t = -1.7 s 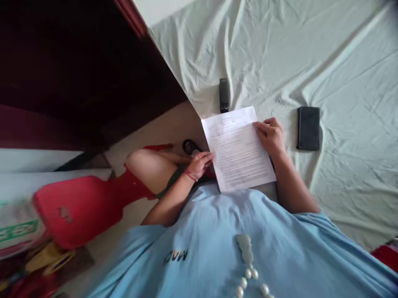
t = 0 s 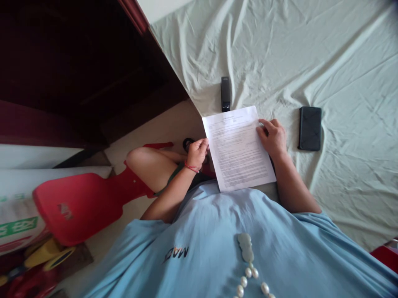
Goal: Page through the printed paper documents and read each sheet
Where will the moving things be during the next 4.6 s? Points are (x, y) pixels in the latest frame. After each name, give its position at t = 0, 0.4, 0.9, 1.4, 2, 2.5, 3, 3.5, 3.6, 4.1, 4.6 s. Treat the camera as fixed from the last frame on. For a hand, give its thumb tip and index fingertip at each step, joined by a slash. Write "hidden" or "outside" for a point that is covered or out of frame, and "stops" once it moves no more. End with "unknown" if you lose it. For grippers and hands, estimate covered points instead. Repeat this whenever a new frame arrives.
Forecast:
left hand: (211, 137)/(209, 147) (212, 133)/(210, 144) (212, 134)/(210, 140) (213, 134)/(210, 140) (219, 143)/(210, 150) (219, 148)/(211, 156) stops

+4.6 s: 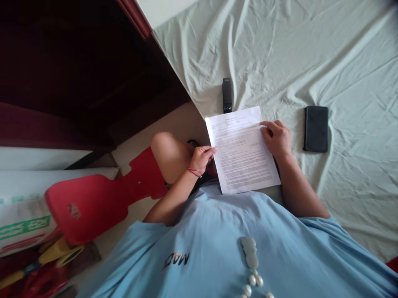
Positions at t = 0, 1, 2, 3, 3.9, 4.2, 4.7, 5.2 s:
stack of printed white paper sheets: (242, 151) (243, 152) (243, 152) (256, 160) (253, 156) stops
left hand: (221, 148)/(213, 156) (221, 146)/(213, 155) (221, 146)/(214, 158) (236, 153)/(227, 165) (223, 120)/(223, 125) (226, 118)/(226, 125) (230, 116)/(230, 123) (228, 118)/(230, 123)
right hand: (264, 128)/(258, 124) (258, 133)/(253, 133) (258, 132)/(253, 132) (240, 113)/(239, 121) (235, 113)/(233, 118) (232, 115)/(225, 111) (233, 115)/(227, 115) (234, 113)/(233, 119)

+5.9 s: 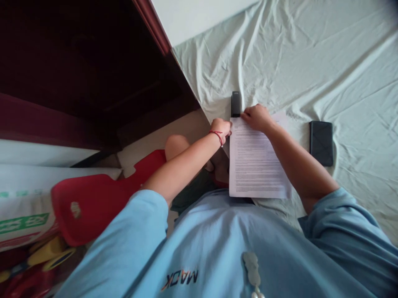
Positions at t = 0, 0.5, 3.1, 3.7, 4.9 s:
stack of printed white paper sheets: (259, 158) (257, 156) hidden (254, 152) hidden
right hand: (241, 114)/(244, 120) (247, 119)/(235, 110) (282, 205)/(272, 192) (281, 207)/(271, 190) (280, 203)/(279, 187)

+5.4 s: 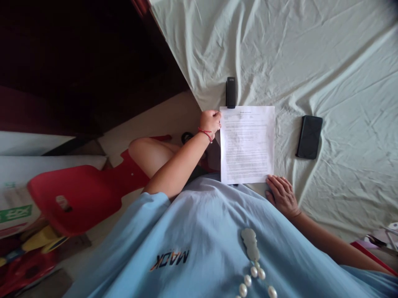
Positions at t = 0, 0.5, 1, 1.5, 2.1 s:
left hand: (221, 113)/(221, 117) (220, 112)/(221, 117) (221, 113)/(221, 117) (221, 112)/(221, 117) (229, 138)/(219, 145)

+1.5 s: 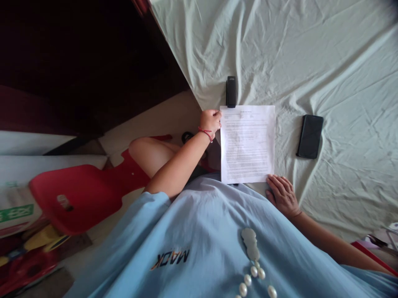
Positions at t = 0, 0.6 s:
left hand: (221, 112)/(222, 117) (230, 137)/(219, 144)

